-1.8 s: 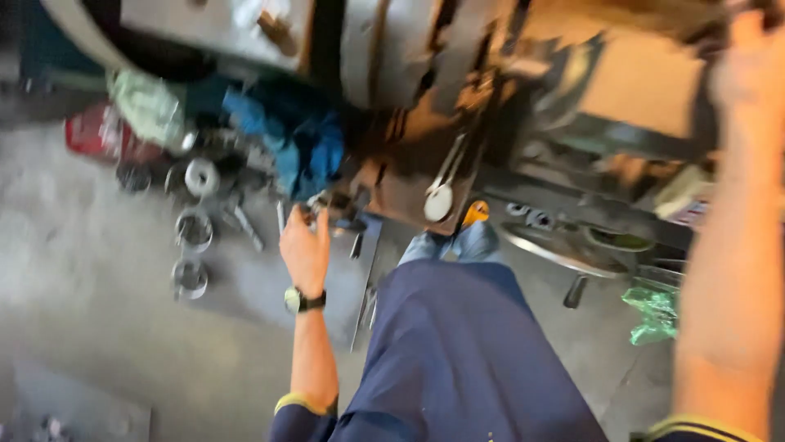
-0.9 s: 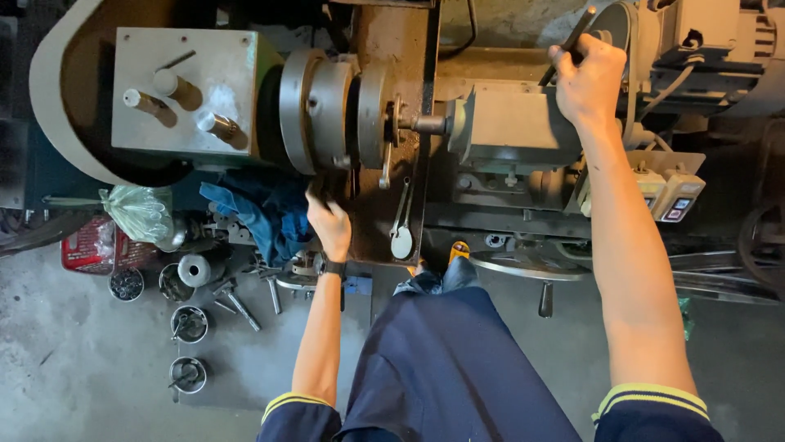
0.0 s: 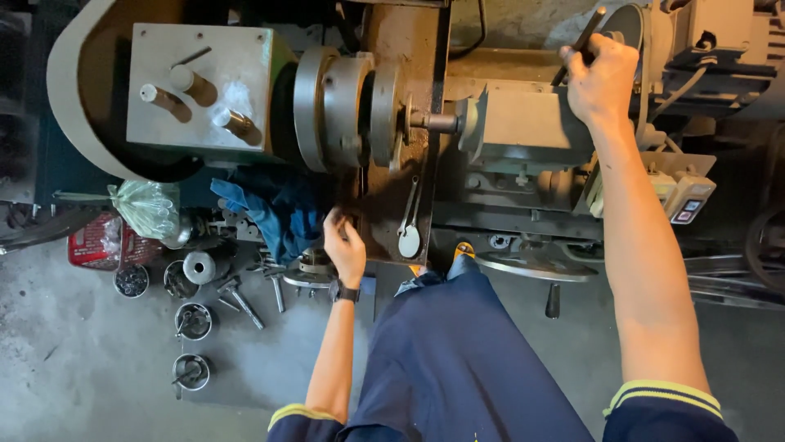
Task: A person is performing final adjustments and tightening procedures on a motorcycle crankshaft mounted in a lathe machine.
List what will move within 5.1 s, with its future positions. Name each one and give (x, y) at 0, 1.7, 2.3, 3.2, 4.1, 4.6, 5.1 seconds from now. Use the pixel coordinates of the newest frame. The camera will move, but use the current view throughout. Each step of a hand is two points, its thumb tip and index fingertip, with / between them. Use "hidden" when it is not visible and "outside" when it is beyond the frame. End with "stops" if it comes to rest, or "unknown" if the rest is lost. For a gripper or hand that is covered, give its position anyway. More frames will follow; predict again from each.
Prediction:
round metal lathe chuck: (331, 109) (336, 107) (331, 111) (332, 113) (333, 110) (350, 112) (347, 106)
dark T-handle chuck wrench: (580, 44) (563, 23) (583, 33) (581, 42) (588, 32) outside (575, 16)
left hand: (340, 218)/(330, 203) (321, 83)/(298, 68) (305, 136)/(288, 116) (331, 200)/(318, 186) (312, 104)/(279, 76) (340, 41)/(320, 56) (331, 74)/(307, 63)
right hand: (568, 40)/(571, 56) (557, 10)/outside (577, 33)/(579, 45) (586, 38)/(578, 43) (585, 29)/(580, 35) outside (578, 7)/outside

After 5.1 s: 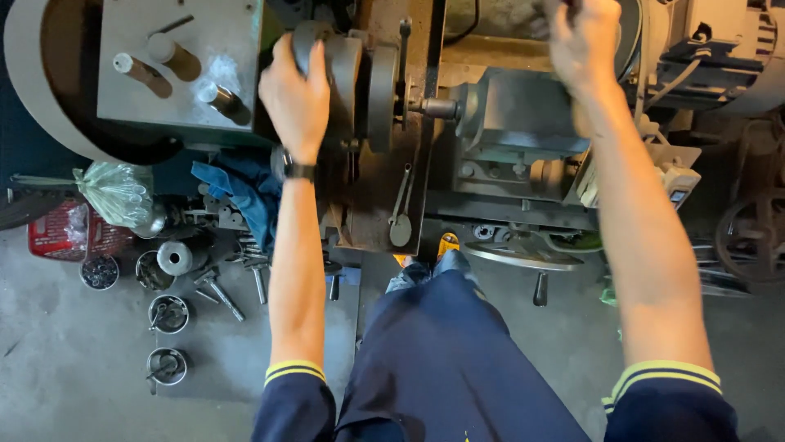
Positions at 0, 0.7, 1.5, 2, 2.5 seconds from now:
round metal lathe chuck: (336, 91) (324, 100) (306, 122) stops
dark T-handle chuck wrench: (564, 10) (579, 39) hidden hidden hidden
left hand: (321, 56)/(296, 43) (314, 34)/(291, 14) (258, 272)/(251, 278) (277, 266)/(266, 271) (273, 252)/(269, 258)
right hand: (567, 1)/outside (579, 30)/(572, 44) unknown

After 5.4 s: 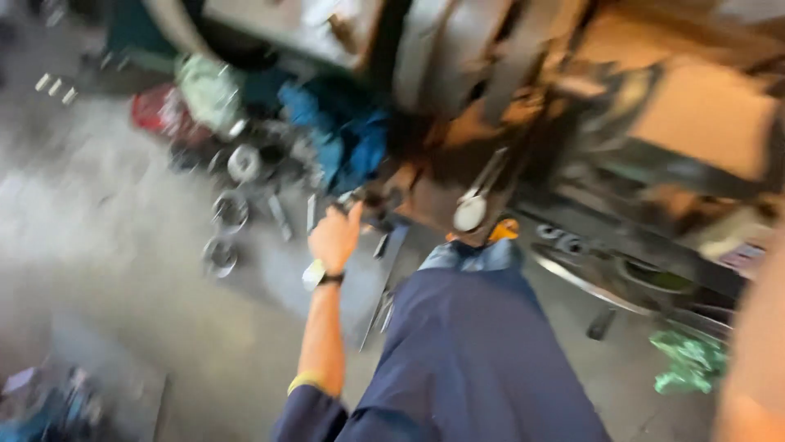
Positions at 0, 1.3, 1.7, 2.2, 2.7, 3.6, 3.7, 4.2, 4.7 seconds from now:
round metal lathe chuck: (439, 55) (460, 51) (445, 51) (463, 75) (465, 64) (469, 67) (470, 66) (473, 63) (463, 47)
motorcycle crankshaft with connecting rod: (518, 64) (515, 74) (508, 78) (519, 95) (515, 85) (523, 84) (523, 82) (524, 81) (527, 74)
left hand: (359, 204)/(335, 203) outside (423, 117)/(398, 91) (463, 1)/outside outside outside outside outside (446, 82)/(425, 54)
right hand: outside/(768, 45) outside outside (507, 240)/(498, 214) (481, 208)/(466, 197) outside outside outside outside

